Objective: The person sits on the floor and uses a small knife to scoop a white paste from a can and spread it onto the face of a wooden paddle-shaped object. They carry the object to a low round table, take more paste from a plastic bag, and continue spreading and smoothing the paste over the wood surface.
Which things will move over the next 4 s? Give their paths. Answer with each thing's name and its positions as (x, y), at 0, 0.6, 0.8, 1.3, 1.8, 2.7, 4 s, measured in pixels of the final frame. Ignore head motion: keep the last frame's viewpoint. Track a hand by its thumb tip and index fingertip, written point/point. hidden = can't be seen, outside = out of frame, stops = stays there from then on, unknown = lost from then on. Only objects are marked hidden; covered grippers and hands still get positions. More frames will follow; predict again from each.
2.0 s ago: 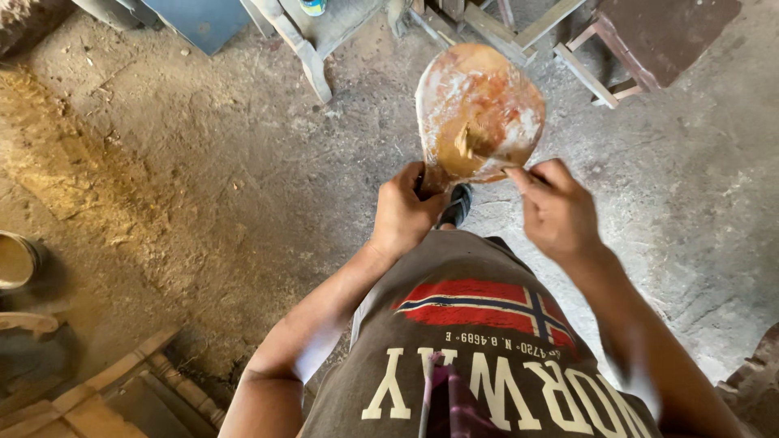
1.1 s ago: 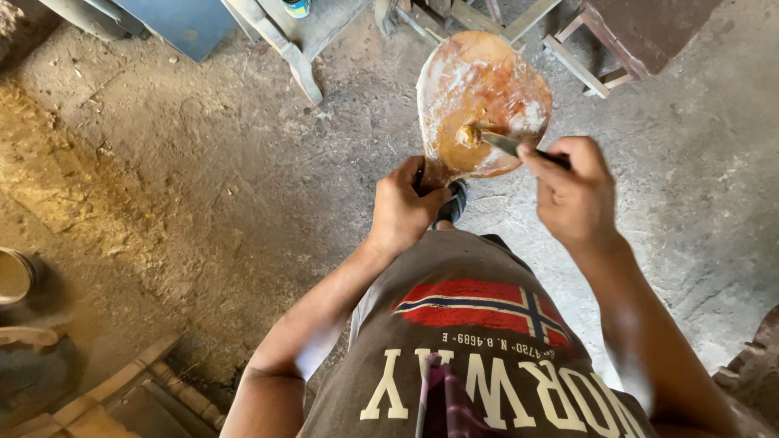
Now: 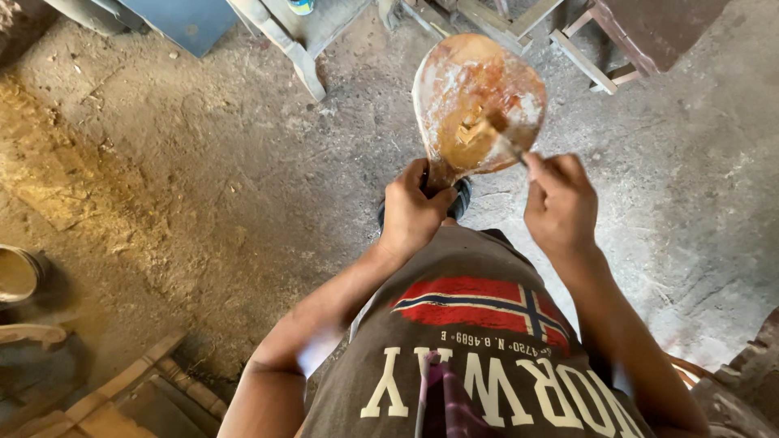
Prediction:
wooden paddle: (477, 105) (474, 102) (468, 102) (473, 97) (468, 104) (444, 115) outside
small black-handled knife: (514, 147) (511, 138) (497, 152) (490, 139) (515, 138) (474, 124) outside
left hand: (452, 189)/(437, 179) (445, 190)/(429, 175) (445, 189)/(429, 178) (444, 190)/(430, 176) (441, 195)/(425, 185) (451, 203)/(435, 200) outside
right hand: (522, 185)/(515, 165) (525, 175)/(512, 148) (517, 175)/(504, 151) (520, 162)/(510, 137) (522, 170)/(508, 150) (511, 132)/(492, 121) outside

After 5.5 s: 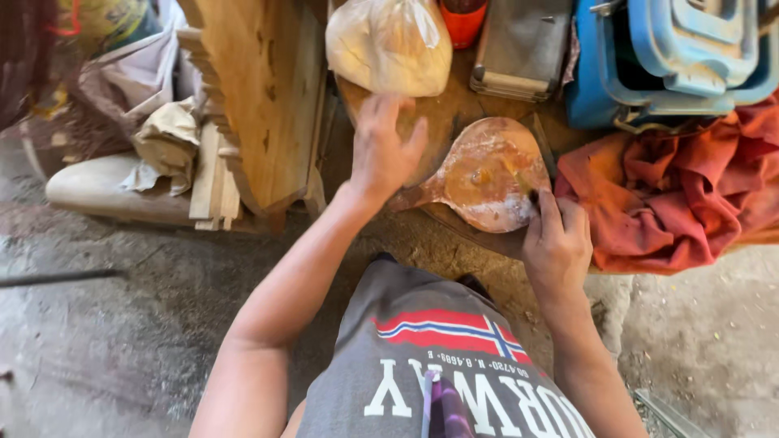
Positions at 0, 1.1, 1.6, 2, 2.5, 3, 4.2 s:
white plastic bag of powder: (389, 44) (403, 112) (406, 112) (418, 115) (414, 116) stops
left hand: (421, 126)/(409, 105) (406, 103)/(401, 97) (402, 97)/(399, 92) (419, 89)/(417, 82) (430, 99)/(433, 95) (419, 102)/(431, 94) (431, 82)/(426, 79)
right hand: (540, 213)/(545, 189) (473, 134)/(475, 114) (472, 111)/(471, 110) (459, 105)/(460, 99) (456, 111)/(462, 104) (456, 106)/(455, 106) (445, 97)/(456, 96)

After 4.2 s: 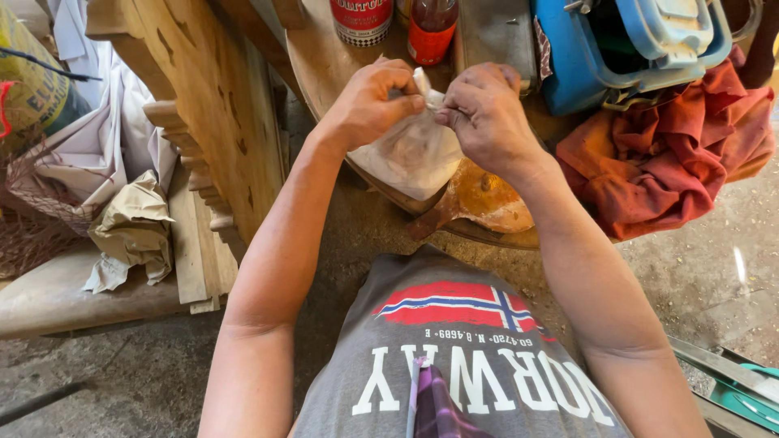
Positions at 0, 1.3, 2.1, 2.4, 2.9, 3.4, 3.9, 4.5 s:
small black-handled knife: hidden (552, 179) (471, 102) (500, 100) (525, 105) (461, 135) (520, 55) (496, 66)
white plastic bag of powder: (414, 144) (424, 134) (396, 131) (410, 134) (415, 141) (405, 129) (430, 118) (420, 117)
left hand: (419, 103)/(411, 101) (416, 163)/(414, 104) (423, 226)/(442, 200) (405, 168)/(396, 154) (374, 196)/(394, 183) (382, 172)/(381, 108) (421, 123)/(412, 81) (411, 101)/(410, 61)
right hand: (440, 114)/(452, 111) (569, 198)/(574, 197) (438, 153)/(473, 109) (462, 145)/(477, 114) (506, 140)/(525, 121) (437, 145)/(452, 125) (469, 105)/(472, 93) (464, 107)/(461, 84)

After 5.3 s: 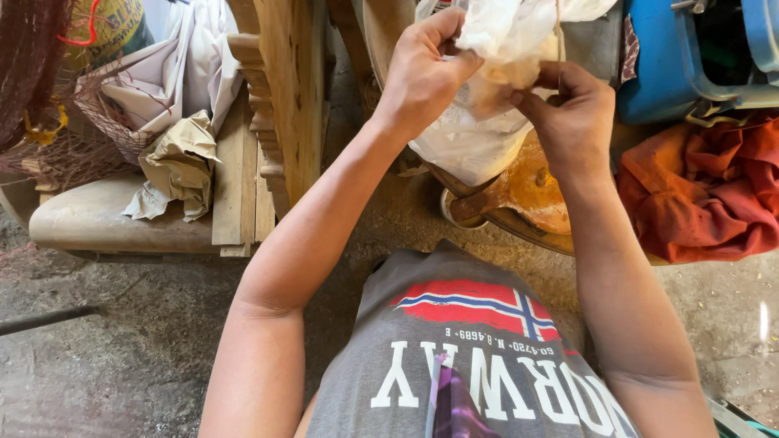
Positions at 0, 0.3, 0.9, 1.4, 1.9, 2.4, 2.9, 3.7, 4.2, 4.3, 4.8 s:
small black-handled knife: (561, 58) (615, 86) (535, 97) (597, 124) (582, 112) (730, 120) (566, 77) (684, 88) (494, 130) (484, 128) (482, 130)
white plastic bag of powder: (489, 97) (501, 93) (476, 106) (489, 106) (488, 104) (486, 95) (483, 105) (535, 95) (504, 99) (495, 96) (487, 97)
left hand: (481, 57)/(488, 41) (452, 89)/(455, 50) (400, 95)/(394, 98) (430, 88)/(422, 98) (473, 138)/(468, 115) (515, 98)/(509, 92) (496, 109)/(495, 102) (487, 96)/(501, 79) (426, 118)/(413, 124) (429, 122)/(415, 130) (445, 112)/(428, 123)
right hand: (520, 93)/(530, 73) (588, 123)/(600, 106) (558, 118)/(553, 99) (658, 177)/(652, 150) (623, 137)/(622, 125) (733, 179)/(735, 158) (538, 104)/(541, 98) (662, 134)/(674, 115) (526, 152)/(521, 130) (513, 148)/(510, 130) (498, 139)/(501, 129)

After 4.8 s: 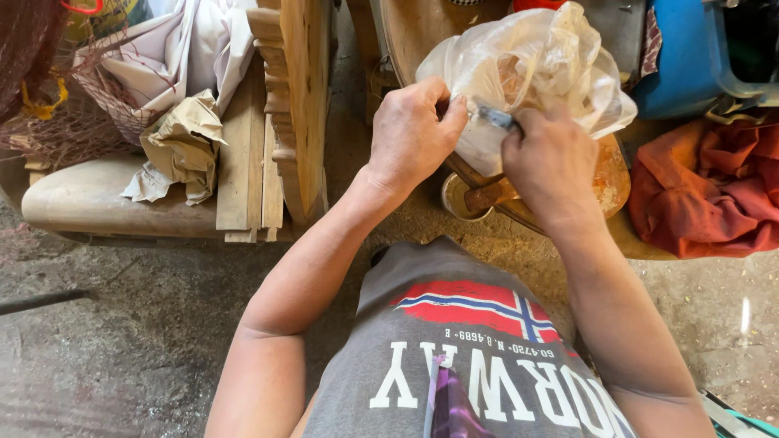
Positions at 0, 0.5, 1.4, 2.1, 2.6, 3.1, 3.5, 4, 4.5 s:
wooden paddle: (604, 178) (604, 178) (604, 178) (604, 178) (604, 178) (604, 178) (573, 174) (583, 175) (584, 174)
small black-handled knife: (499, 119) (562, 152) (605, 193) (596, 181) (606, 49) (609, 179) (619, 198) (580, 205) (618, 216)
white plastic bag of powder: (517, 83) (540, 92) (556, 108) (573, 103) (546, 77) (573, 56) stops
left hand: (466, 99)/(447, 110) (479, 90)/(462, 99) (464, 94)/(448, 75) (497, 60)/(494, 49) unknown
right hand: (515, 129)/(518, 119) (582, 165)/(584, 155) (625, 218)/(618, 207) (614, 196)/(621, 181) (596, 52)/(600, 51) (627, 148)/(643, 129) (621, 211)/(626, 201) (598, 233)/(598, 210) (627, 244)/(626, 222)

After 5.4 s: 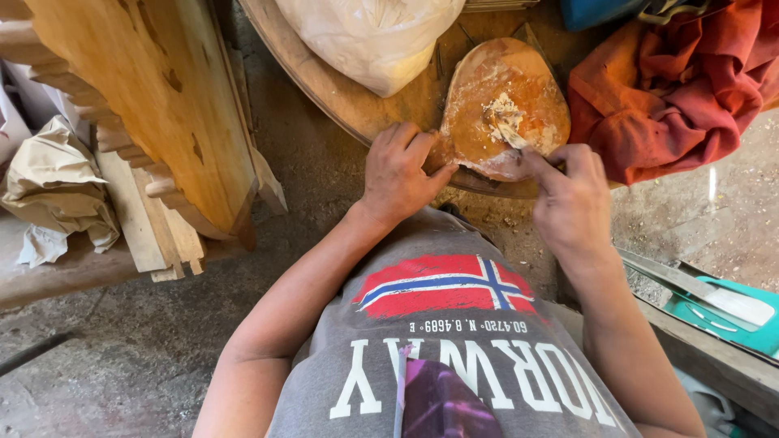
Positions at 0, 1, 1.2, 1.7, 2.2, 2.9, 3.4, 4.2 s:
small black-handled knife: (526, 147) (532, 138) (528, 135) (524, 134) (525, 125) (527, 160) (535, 141) (517, 164)
right hand: (549, 179)/(530, 154) (555, 166)/(531, 143) (566, 164)/(543, 145) (551, 162)/(533, 146) (558, 144)/(539, 134) (546, 189)/(538, 165) (563, 166)/(544, 151) (547, 178)/(532, 161)

